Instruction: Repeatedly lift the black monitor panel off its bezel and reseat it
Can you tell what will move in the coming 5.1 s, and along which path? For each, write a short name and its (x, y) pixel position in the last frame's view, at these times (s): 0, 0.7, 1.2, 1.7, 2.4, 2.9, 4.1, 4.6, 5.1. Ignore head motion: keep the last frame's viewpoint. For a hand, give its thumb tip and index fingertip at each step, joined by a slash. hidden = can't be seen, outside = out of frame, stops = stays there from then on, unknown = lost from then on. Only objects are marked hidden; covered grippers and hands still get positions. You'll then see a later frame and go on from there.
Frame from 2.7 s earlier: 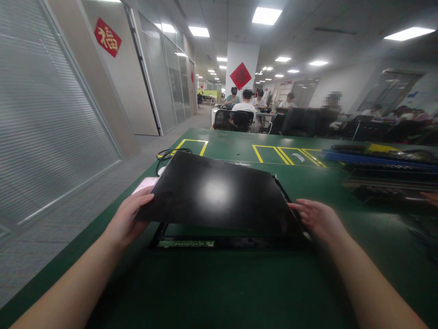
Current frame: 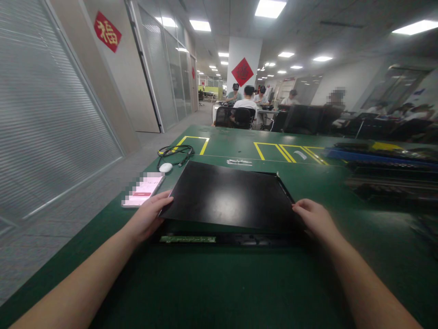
left hand: (178, 200)/(182, 194) (178, 201)/(183, 192) (182, 203)/(184, 193) (182, 203)/(182, 186) (181, 203)/(181, 186) (182, 203)/(183, 185) (182, 210)/(181, 196) stops
right hand: (294, 208)/(294, 210) (293, 208)/(293, 211) (295, 207)/(294, 207) (297, 213)/(288, 204) stops

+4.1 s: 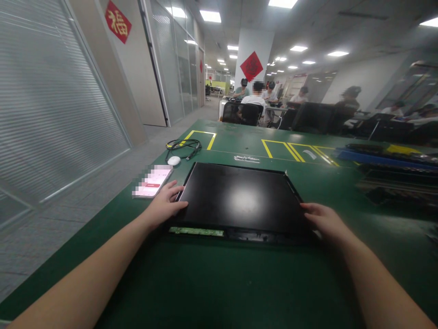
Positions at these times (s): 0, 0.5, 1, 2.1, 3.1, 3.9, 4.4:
left hand: (190, 202)/(189, 190) (190, 206)/(189, 193) (189, 204)/(188, 193) (181, 223)/(192, 200) (183, 221)/(195, 211) (176, 223)/(187, 188) (175, 220)/(190, 193)

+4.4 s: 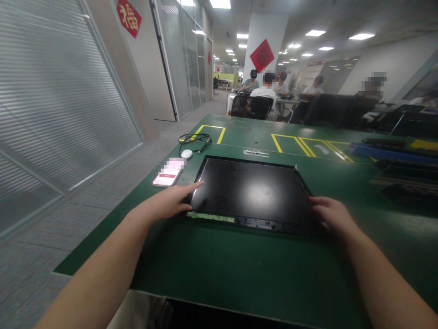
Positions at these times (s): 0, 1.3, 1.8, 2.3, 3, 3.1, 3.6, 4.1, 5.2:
left hand: (190, 207)/(202, 183) (197, 194)/(196, 188) (195, 183)/(199, 176) (198, 187)/(195, 175) stops

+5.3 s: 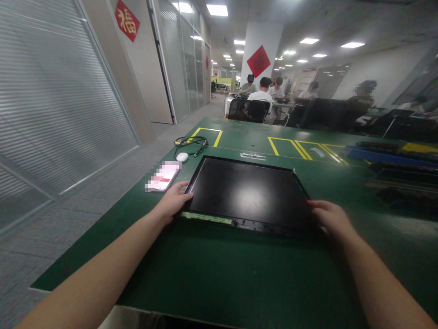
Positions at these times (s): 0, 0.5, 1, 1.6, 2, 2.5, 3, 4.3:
black monitor panel: (247, 190) (247, 190) (247, 190) (248, 189) (247, 189) (246, 187) (247, 187) (254, 178)
left hand: (194, 195)/(191, 182) (194, 195)/(191, 182) (194, 195)/(196, 182) (195, 187)/(199, 182) (198, 190)/(196, 181) (197, 189)/(198, 177) (195, 183)/(199, 176) (189, 183)/(196, 163)
right hand: (313, 212)/(306, 203) (313, 212)/(306, 203) (313, 212)/(306, 203) (314, 212)/(306, 204) (313, 211)/(307, 204) (311, 210)/(306, 204) (310, 210)/(305, 204) (323, 195)/(318, 189)

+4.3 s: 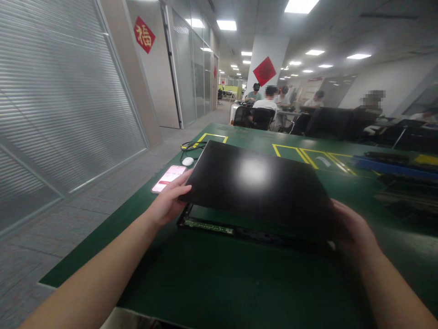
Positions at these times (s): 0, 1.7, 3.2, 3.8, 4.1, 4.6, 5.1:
black monitor panel: (259, 185) hidden hidden (335, 190) (320, 186) (277, 201) (237, 188)
left hand: (194, 187)/(202, 168) (206, 209)/(207, 196) (206, 211)/(206, 197) (204, 198)/(205, 189) (201, 189)/(202, 183) (199, 191)/(207, 184) (175, 173)/(184, 167)

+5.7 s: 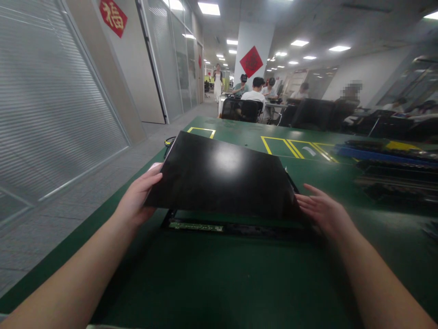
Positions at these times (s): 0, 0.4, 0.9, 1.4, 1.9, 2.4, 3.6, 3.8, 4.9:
black monitor panel: (224, 176) (229, 178) (233, 185) (236, 188) stops
left hand: (169, 175)/(175, 163) (175, 177)/(181, 164) (181, 183)/(186, 172) (184, 187)/(190, 175) (186, 187)/(193, 177) (186, 191)/(190, 178) (189, 193)/(190, 180) stops
right hand: (309, 198)/(304, 186) (308, 197)/(303, 188) (307, 198)/(303, 190) (310, 197)/(305, 193) (307, 200)/(303, 196) (304, 201)/(301, 198) (303, 201)/(298, 202) stops

